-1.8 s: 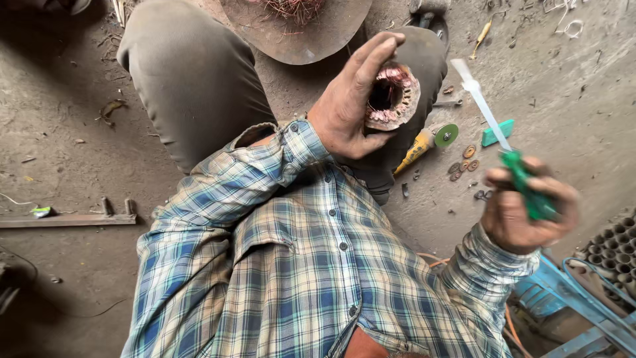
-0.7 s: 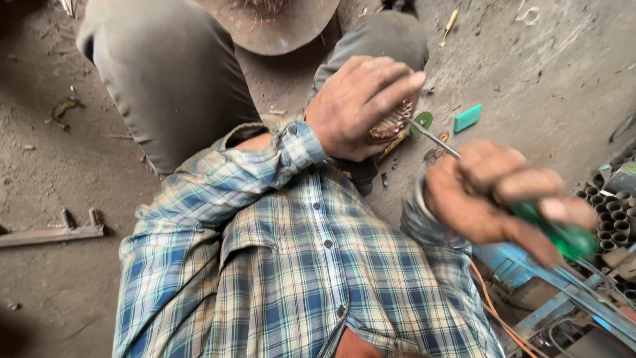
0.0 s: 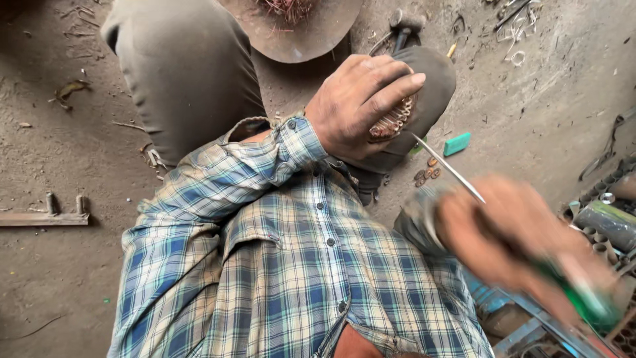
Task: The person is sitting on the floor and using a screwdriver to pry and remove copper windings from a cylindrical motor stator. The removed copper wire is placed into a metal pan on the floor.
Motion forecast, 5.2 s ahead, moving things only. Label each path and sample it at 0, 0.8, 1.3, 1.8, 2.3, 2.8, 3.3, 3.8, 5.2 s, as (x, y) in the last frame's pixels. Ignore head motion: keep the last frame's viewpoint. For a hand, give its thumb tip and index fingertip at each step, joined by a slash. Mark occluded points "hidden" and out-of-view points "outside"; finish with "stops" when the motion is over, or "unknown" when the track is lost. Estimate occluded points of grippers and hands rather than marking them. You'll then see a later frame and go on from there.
cylindrical motor stator with copper windings: (392, 117) (390, 115) (389, 114) (387, 112) (385, 115) (386, 105) (390, 105) (378, 107) (382, 99)
green-handled screwdriver: (517, 231) (527, 225) (529, 237) (502, 184) (485, 186) (541, 241) (537, 226) (481, 166) (488, 186)
left hand: (395, 130)/(418, 82) (400, 125)/(414, 67) (392, 127)/(414, 74) (392, 128)/(413, 75) (389, 127)/(411, 77) (390, 119)/(405, 70) (388, 120)/(403, 69) (384, 117)/(403, 65) (392, 114)/(405, 72)
right hand: (564, 302)/(546, 248) (590, 321)/(584, 255) (580, 336)/(551, 257) (564, 263)/(551, 211) (539, 254)/(534, 216) (590, 313)/(547, 256) (591, 285)/(558, 233) (562, 245)/(530, 194) (541, 251)/(504, 203)

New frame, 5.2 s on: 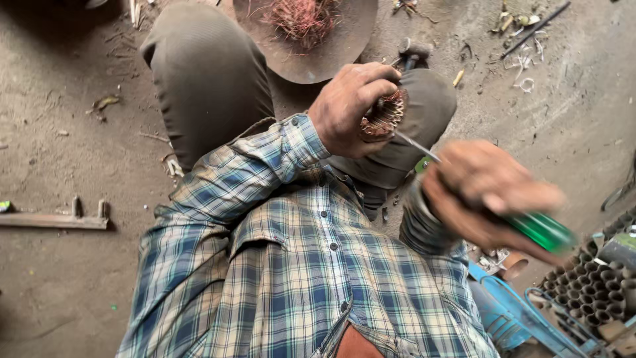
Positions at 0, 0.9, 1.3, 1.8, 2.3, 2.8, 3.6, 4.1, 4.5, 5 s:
cylindrical motor stator with copper windings: (383, 113) (386, 114) (385, 108) (386, 102) (392, 101) (370, 76) (371, 82) (373, 80) (378, 86) (381, 89)
green-handled screwdriver: (479, 189) (460, 183) (474, 178) (479, 206) (496, 194) (548, 232) (430, 126) (499, 175) (541, 161) (461, 177)
left hand: (393, 129)/(402, 89) (393, 127)/(400, 91) (396, 126)/(400, 86) (396, 121)/(395, 80) (396, 119)/(398, 78) (385, 104)/(366, 36) (364, 89)/(372, 31) (377, 89)/(370, 31) (377, 79)/(374, 41) (397, 101)/(366, 33)
right hand: (529, 248)/(494, 205) (534, 271)/(487, 213) (561, 263)/(509, 196) (553, 268)/(514, 209) (555, 277)/(513, 213) (588, 300)/(576, 230) (406, 123)/(413, 110) (522, 189)/(534, 157) (538, 186)/(531, 172) (456, 186)/(458, 173)

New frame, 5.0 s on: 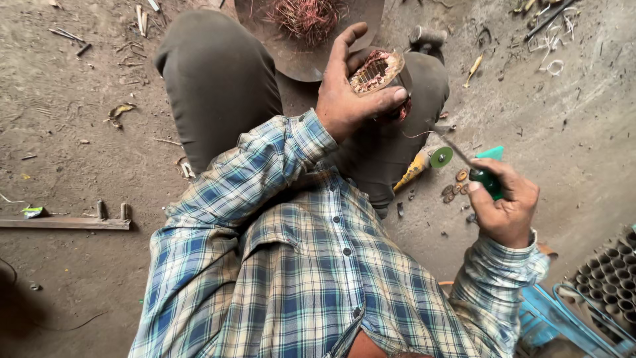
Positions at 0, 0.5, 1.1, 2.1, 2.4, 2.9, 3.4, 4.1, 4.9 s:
cylindrical motor stator with copper windings: (382, 84) (388, 95) (383, 98) (398, 116) (383, 79) (349, 68) (350, 91) (350, 102) (339, 116)
green-handled screwdriver: (474, 171) (462, 163) (472, 155) (429, 148) (456, 138) (420, 71) (400, 104) (396, 130) (372, 125)
left hand: (398, 96)/(363, 26) (399, 95)/(387, 54) (399, 97)/(385, 60) (385, 80)/(411, 93) (372, 67)/(373, 35) (370, 79)/(327, 16) (368, 125)/(344, 49) (366, 133)/(346, 67) (351, 143)/(345, 69)
right hand: (469, 181)/(470, 167) (459, 168)/(465, 162) (474, 156)/(484, 149) (429, 139)/(433, 134) (441, 133)/(445, 129) (397, 101)/(401, 90) (375, 109)/(393, 111) (376, 115)/(385, 118) (352, 130)/(351, 122)

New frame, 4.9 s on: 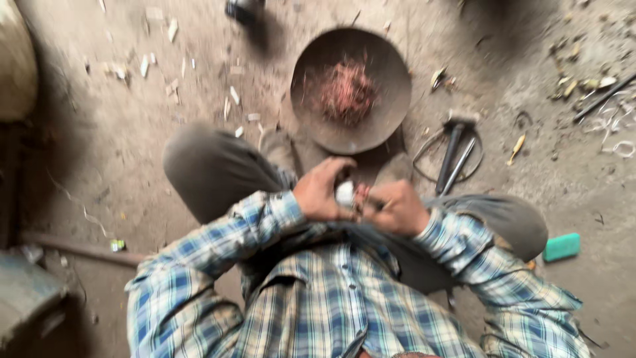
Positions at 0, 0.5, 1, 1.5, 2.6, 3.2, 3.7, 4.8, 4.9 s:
cylindrical motor stator with copper windings: (349, 195) (349, 232) (346, 231) (344, 211) (355, 192) (354, 184) (348, 224) (330, 145) (324, 132)
green-handled screwdriver: (376, 204) (367, 243) (369, 252) (363, 223) (388, 215) (395, 211) (385, 244) (420, 179) (408, 168)
small bundle of copper wire strands: hidden hidden hidden hidden (365, 195) (368, 183) (356, 234) (399, 151) (390, 132)
left hand: (358, 217)/(355, 161) (337, 257)/(348, 224) (333, 256)/(356, 228) (343, 233)/(341, 202) (356, 218)/(356, 183) (356, 209)/(366, 179) (344, 253)/(355, 224) (329, 168)/(332, 119) (326, 156)/(325, 107)
right hand: (359, 206)/(359, 201) (352, 253)/(374, 257) (359, 243)/(376, 244) (352, 220)/(369, 220) (375, 214)/(377, 206) (388, 191)/(380, 193) (376, 238)/(371, 243) (439, 164)/(433, 167) (419, 154)/(415, 157)

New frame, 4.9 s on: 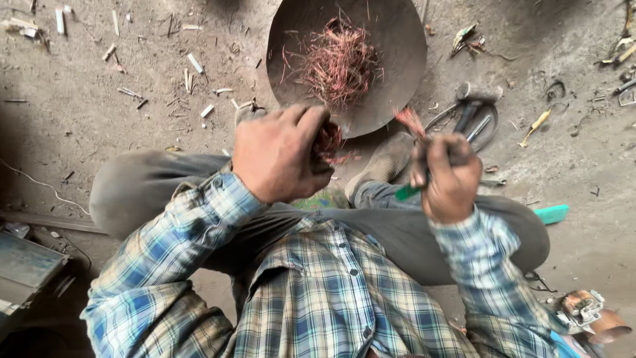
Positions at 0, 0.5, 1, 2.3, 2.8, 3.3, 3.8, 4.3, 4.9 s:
cylindrical motor stator with copper windings: (324, 144) (333, 137) (333, 144) (345, 139) (344, 138) (346, 136) (341, 153) (346, 216) (311, 146)
green-handled screwdriver: (429, 175) (428, 136) (386, 158) (375, 188) (389, 166) (361, 163) (357, 172) (371, 249) (406, 233)
left hand: (327, 173)/(324, 111) (336, 170)/(324, 106) (347, 188)/(338, 107) (351, 163)/(328, 91) (349, 167)/(324, 88) (348, 165)/(328, 91) (344, 184)/(348, 124) (329, 243)/(371, 198) (313, 171)/(318, 132)
right hand: (446, 158)/(440, 160) (396, 112)/(392, 111) (358, 155)/(364, 144) (363, 164)/(369, 166) (353, 184)/(374, 138) (357, 154)/(370, 155) (348, 175)/(370, 185) (354, 233)/(371, 234) (390, 216)/(407, 226)

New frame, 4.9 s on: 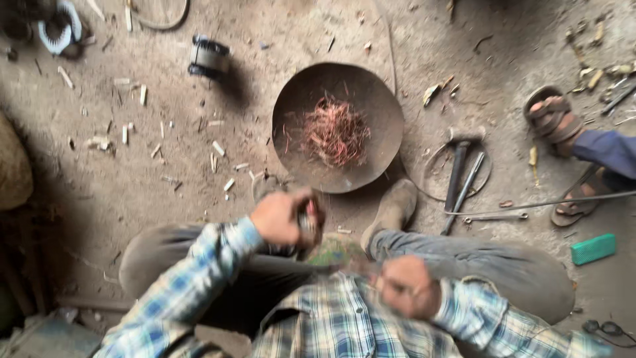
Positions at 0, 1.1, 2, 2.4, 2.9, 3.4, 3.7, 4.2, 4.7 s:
cylindrical motor stator with copper windings: (309, 220) (296, 167) (303, 158) (279, 167) (294, 154) (300, 175) (313, 190) (324, 190) (328, 193)
green-handled screwdriver: (399, 288) (389, 145) (360, 133) (364, 132) (370, 130) (376, 127) (352, 187) (348, 204) (349, 204)
left hand: (312, 241)/(313, 208) (313, 189)/(285, 148) (319, 178)/(294, 147) (302, 185)/(270, 142) (313, 179)/(274, 132) (316, 200)/(276, 151) (323, 215)/(300, 172) (330, 211)/(309, 171) (329, 214)/(316, 177)
right hand: (383, 274)/(401, 282) (375, 151)/(379, 131) (344, 142)/(347, 132) (325, 151)/(326, 141) (326, 148)/(327, 136) (356, 131)/(356, 126) (335, 187)/(335, 177) (333, 193)/(338, 190) (331, 199)/(342, 193)

